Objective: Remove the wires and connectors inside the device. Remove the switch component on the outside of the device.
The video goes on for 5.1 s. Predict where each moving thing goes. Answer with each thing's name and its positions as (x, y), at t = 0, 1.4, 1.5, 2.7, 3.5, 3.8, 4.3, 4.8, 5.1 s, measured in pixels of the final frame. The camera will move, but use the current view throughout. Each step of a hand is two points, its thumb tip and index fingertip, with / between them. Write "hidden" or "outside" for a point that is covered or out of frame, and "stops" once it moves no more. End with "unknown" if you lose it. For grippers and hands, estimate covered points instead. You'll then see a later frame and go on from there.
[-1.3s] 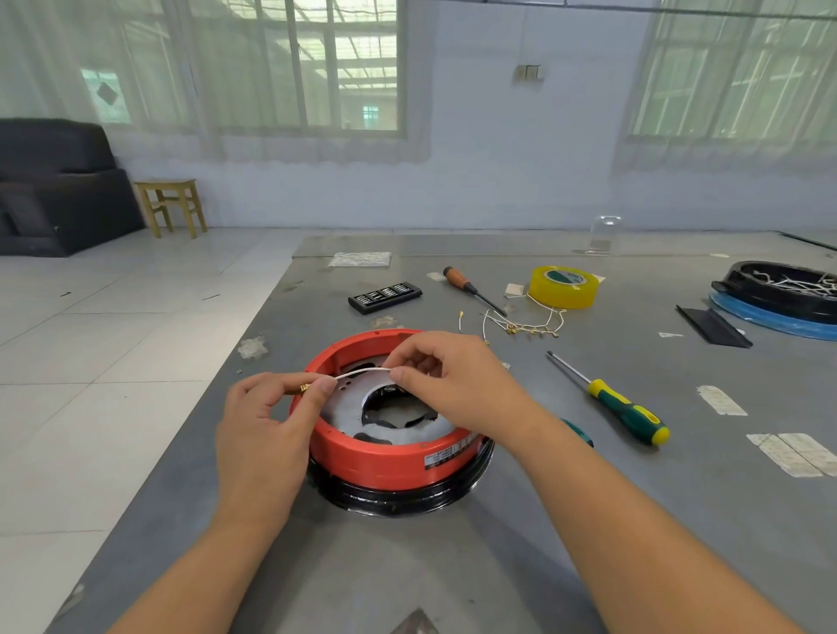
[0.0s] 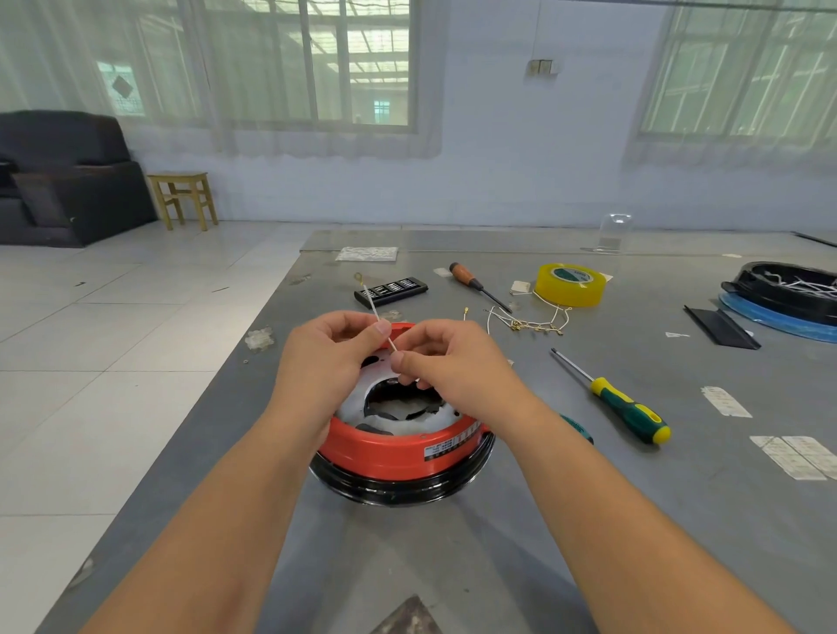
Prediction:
round red and black device: (399, 421) (397, 404) (395, 407) (369, 424) (384, 409) stops
short white wire: (377, 315) (454, 322) stops
black power socket connector: hidden (316, 377) (316, 377) (347, 450) (387, 438) stops
left hand: (385, 322)/(383, 325) (307, 364)/(345, 353) (302, 366)/(340, 350) (329, 459)/(344, 433) (371, 445)/(364, 431) (375, 445)/(372, 428) (372, 403)/(368, 434) (365, 396)/(368, 419) (343, 397)/(349, 375)
right hand: (394, 357)/(395, 354) (445, 302)/(453, 309) (427, 314)/(438, 327) (453, 438)/(421, 394) (403, 441)/(406, 429) (401, 442)/(404, 425) (413, 432)/(403, 428) (424, 430)/(421, 418) (375, 370)/(381, 417)

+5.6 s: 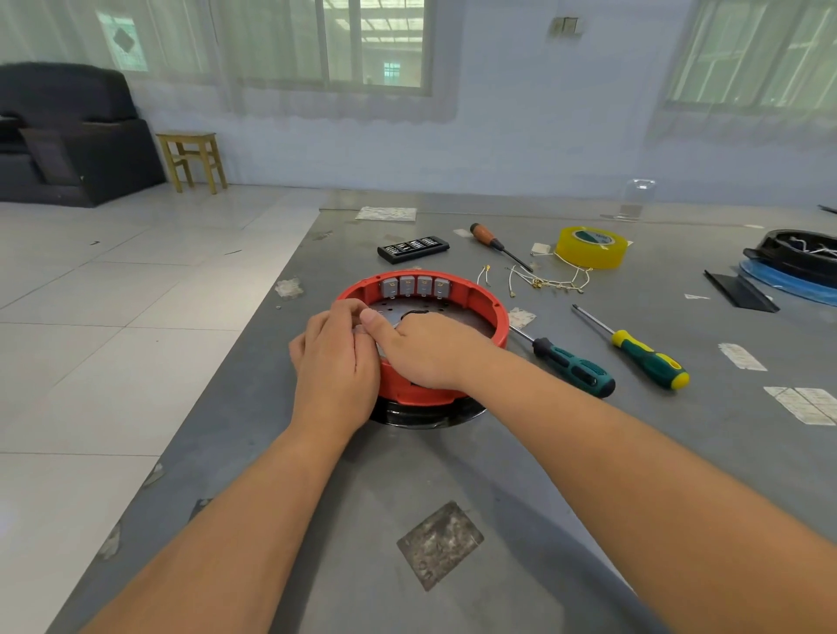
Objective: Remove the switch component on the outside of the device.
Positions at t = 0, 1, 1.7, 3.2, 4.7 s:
round red and black device: (421, 342) (423, 347) (416, 353) (415, 358) (434, 364)
black power socket connector: (426, 370) (426, 370) (426, 370) hidden (489, 316)
left hand: (354, 326)/(371, 316) (357, 340)/(375, 316) (359, 329)/(379, 328) (457, 284)/(439, 345) (475, 310)/(473, 313)
right hand: (361, 309)/(403, 363) (332, 339)/(398, 366) (460, 301)/(457, 335) (474, 329)/(462, 356) (472, 327)/(486, 285)

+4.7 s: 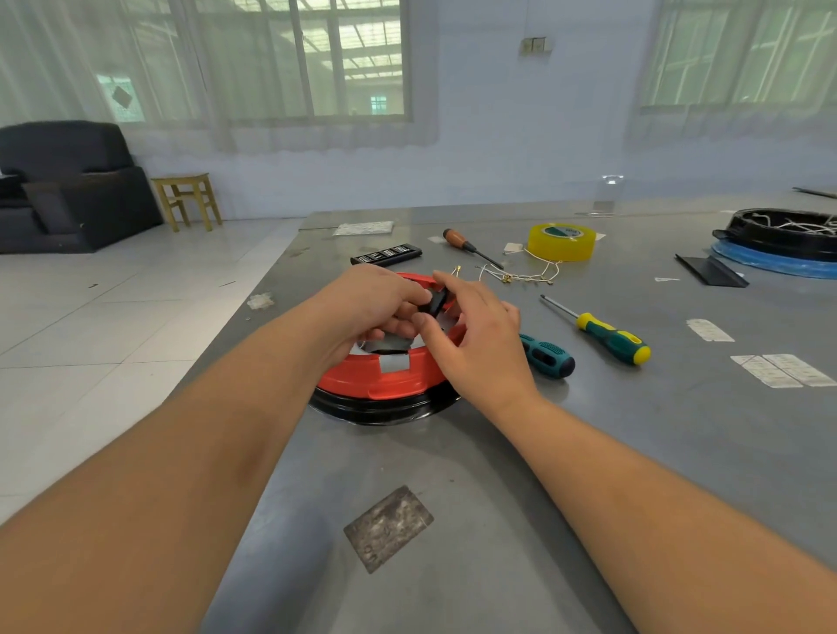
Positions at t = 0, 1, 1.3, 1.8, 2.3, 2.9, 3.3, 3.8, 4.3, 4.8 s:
round red and black device: (388, 356) (361, 337) (359, 333) (358, 328) (354, 334) (333, 350) (334, 349) (348, 342) (349, 330) (346, 320)
black power socket connector: (434, 301) (453, 291) (479, 271) (481, 298) stops
teal-handled screwdriver: (544, 356) (544, 356) (544, 356) (544, 356) (544, 356) (544, 356) (544, 356) (544, 356) (502, 334) (486, 319)
left hand: (424, 298)/(424, 302) (451, 328)/(425, 332) (445, 337)/(418, 337) (445, 337)/(416, 339) (443, 338)/(416, 337) (319, 390)/(353, 363) (347, 384)/(371, 361) (396, 366)/(386, 339) (379, 351)/(382, 329) (346, 338)/(356, 318)
right hand: (420, 314)/(433, 273) (470, 277)/(445, 292) (473, 260)/(478, 264) (475, 303)/(480, 291) (453, 316)/(432, 291) (412, 353)/(405, 305) (432, 351)/(427, 298) (405, 380)/(399, 309) (496, 339)/(514, 332) (490, 318)/(498, 335)

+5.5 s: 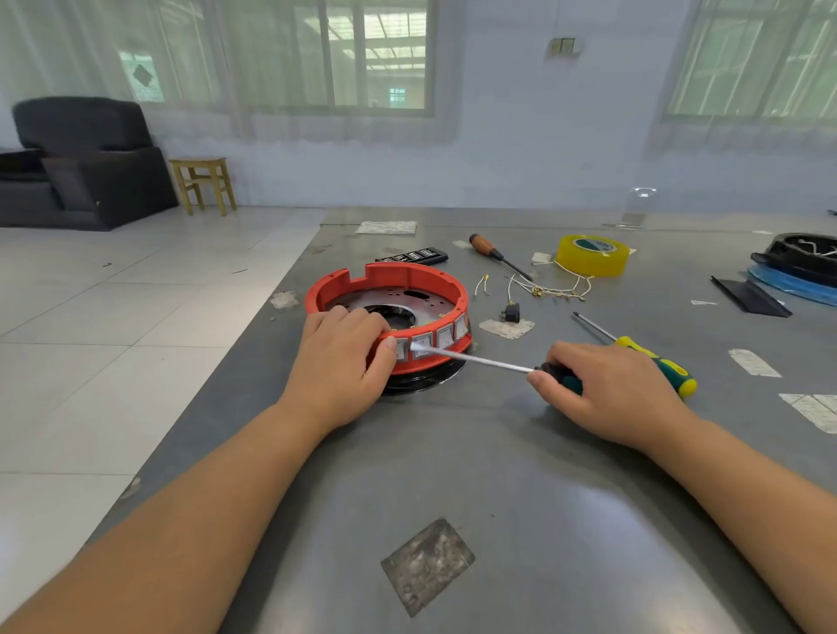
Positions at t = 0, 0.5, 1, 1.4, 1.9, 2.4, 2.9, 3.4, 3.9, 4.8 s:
teal-handled screwdriver: (555, 375) (557, 375) (547, 369) (537, 346) (525, 337) (521, 335) (533, 350) (551, 379) (548, 382) (511, 343)
right hand: (537, 371)/(556, 377) (534, 368)/(561, 375) (526, 361)/(556, 373) (525, 336)/(551, 350) (520, 327)/(537, 341) (518, 325)/(528, 333) (515, 350)/(544, 358) (523, 373)/(561, 392) (513, 377)/(555, 386) (484, 347)/(522, 341)

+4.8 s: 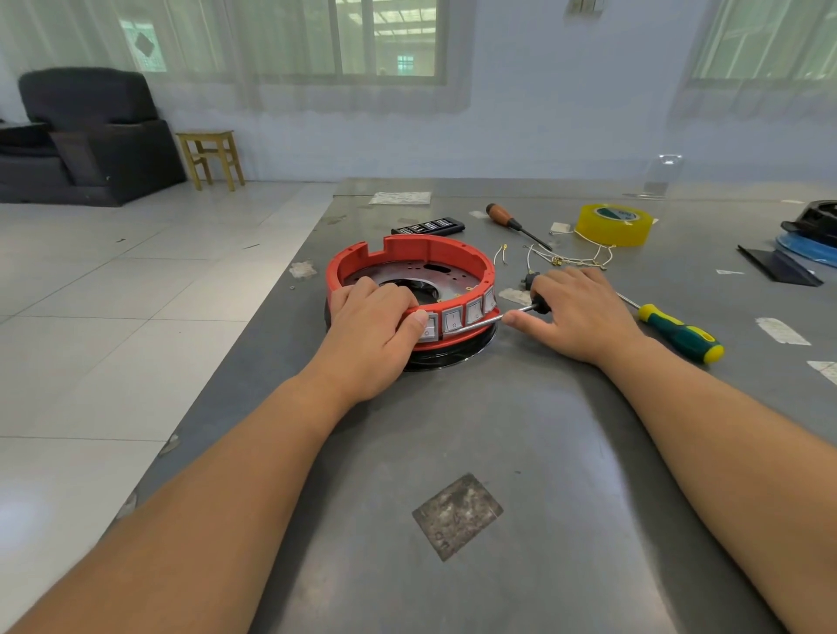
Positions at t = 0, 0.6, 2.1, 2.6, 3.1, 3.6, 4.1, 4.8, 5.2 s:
teal-handled screwdriver: (539, 305) (571, 340) (570, 365) stops
small grey square switch: (428, 327) (428, 327) (427, 333) (451, 307) (534, 280) (522, 289) (569, 284) (553, 282) (562, 281)
left hand: (419, 305)/(417, 319) (420, 309)/(419, 315) (388, 318)/(421, 294) (436, 328)/(440, 301) (445, 328)/(442, 294) (444, 329)/(441, 300) (443, 328)/(440, 299) (444, 327)/(440, 298) (444, 314)/(440, 297)
right hand: (507, 313)/(543, 308) (526, 340)/(575, 347) (420, 345)/(428, 312) (453, 320)/(457, 290) (528, 284)/(527, 266) (515, 293)/(518, 282) (564, 286)/(568, 274) (557, 281)/(552, 263) (511, 321)/(520, 337)

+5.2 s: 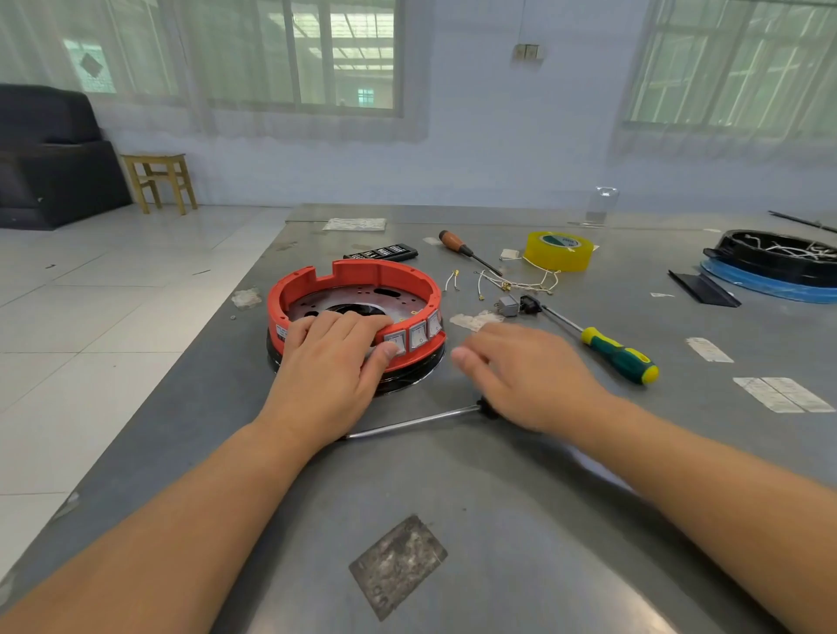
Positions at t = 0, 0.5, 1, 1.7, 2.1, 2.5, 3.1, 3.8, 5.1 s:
teal-handled screwdriver: (488, 408) (507, 412) (536, 369) (528, 369) (498, 342) (486, 331) (521, 375) (509, 372) (461, 338)
left hand: (388, 343)/(387, 325) (371, 341)/(379, 320) (363, 336)/(376, 316) (368, 336)/(376, 326) (367, 339)/(378, 319) (367, 343)/(383, 332) (369, 348)/(381, 335) (369, 347)/(379, 338) (372, 341)/(380, 332)
right hand: (455, 348)/(467, 364) (468, 409)/(487, 399) (506, 359)/(529, 367) (495, 369)/(530, 368) (487, 324)/(508, 340) (471, 314)/(491, 330) (491, 366)/(532, 372) (471, 367)/(517, 369) (472, 315)/(479, 329)

